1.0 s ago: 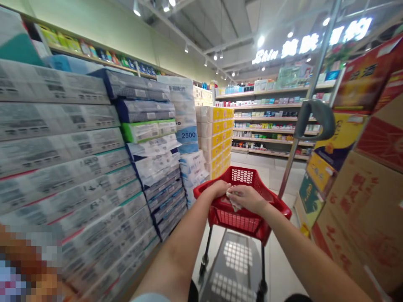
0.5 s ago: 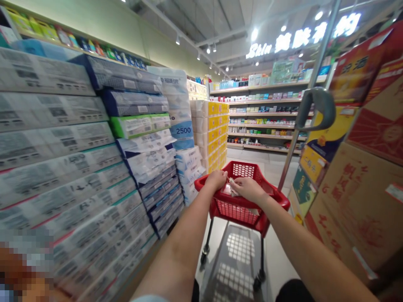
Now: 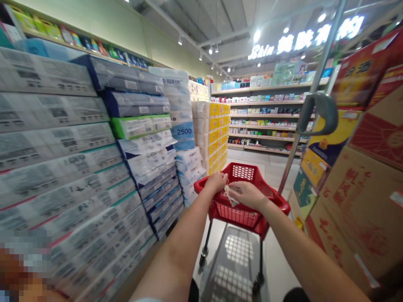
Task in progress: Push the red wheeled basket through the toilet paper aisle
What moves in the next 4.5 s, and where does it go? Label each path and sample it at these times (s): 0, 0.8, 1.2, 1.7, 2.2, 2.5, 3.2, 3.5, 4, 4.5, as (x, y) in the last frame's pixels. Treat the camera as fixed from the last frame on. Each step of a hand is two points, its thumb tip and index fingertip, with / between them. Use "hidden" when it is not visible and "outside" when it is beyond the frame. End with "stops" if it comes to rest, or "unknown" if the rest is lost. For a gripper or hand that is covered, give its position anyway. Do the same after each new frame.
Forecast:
red wheeled shopping basket: (240, 202) (229, 189) (228, 194) (238, 198) (246, 202) (243, 201) (242, 210) (238, 206) (239, 206) (238, 203)
pale patterned cloth: (230, 195) (231, 194) (233, 194) (235, 192) (238, 192) (241, 193) (239, 197) (238, 200) (239, 196) (250, 198)
left hand: (227, 175)/(227, 183) (229, 181)/(229, 188) (227, 176)/(227, 183) (230, 177)/(229, 183) (237, 177)/(235, 183) (233, 176)/(232, 182) (228, 180)/(227, 185) (223, 178)/(223, 183) (225, 177)/(225, 184) (228, 176)/(226, 182)
right hand: (229, 192)/(227, 190) (230, 189)/(226, 187) (230, 184)/(232, 188) (235, 187)/(234, 190) unknown

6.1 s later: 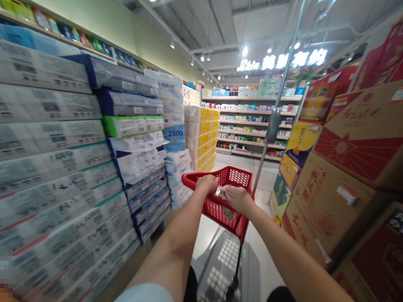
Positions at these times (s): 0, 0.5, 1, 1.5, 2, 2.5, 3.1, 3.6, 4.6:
pale patterned cloth: (223, 195) (225, 201) (227, 198) (232, 200) (238, 206) (238, 212) (235, 212) (236, 210) (233, 205)
left hand: (219, 177)/(215, 183) (219, 177)/(216, 184) (220, 177)/(216, 183) (221, 177)/(218, 183) (221, 177)/(217, 183) (220, 177)/(216, 184) (219, 178)/(216, 184) (219, 178)/(216, 184) (230, 185)/(222, 187)
right hand: (223, 194)/(222, 197) (225, 194)/(228, 198) (228, 194)/(231, 197) (233, 194)/(235, 197) (238, 195)/(241, 202) (237, 198)/(238, 201) (236, 199)/(237, 201) (241, 201)/(239, 203) (238, 210)/(235, 204)

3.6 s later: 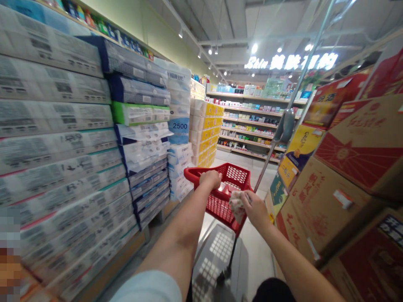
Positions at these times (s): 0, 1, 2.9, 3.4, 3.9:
pale patterned cloth: (237, 204) (234, 199) (231, 186) hidden hidden
left hand: (222, 173)/(217, 179) (232, 180)/(223, 182) (225, 179)/(218, 182) stops
right hand: (242, 196)/(240, 198) (239, 204)/(236, 198) (233, 193)/(232, 191) unknown

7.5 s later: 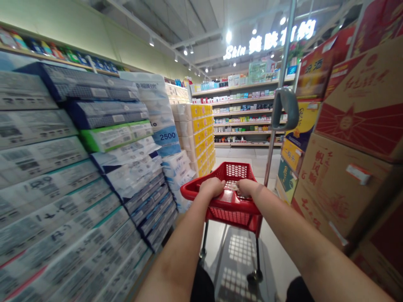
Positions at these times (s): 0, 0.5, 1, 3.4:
pale patterned cloth: (235, 187) (234, 186) (232, 185) (223, 186)
left hand: (225, 180)/(220, 187) (225, 180)/(219, 186) (225, 180)/(219, 187) (205, 189)/(202, 185)

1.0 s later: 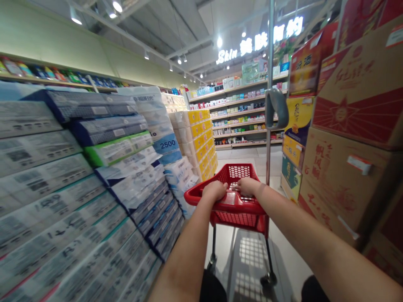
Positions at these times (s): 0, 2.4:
pale patterned cloth: (235, 187) (225, 189)
left hand: (227, 183)/(222, 190) (208, 193)/(205, 190)
right hand: (235, 191)/(237, 191) (225, 193)/(223, 192)

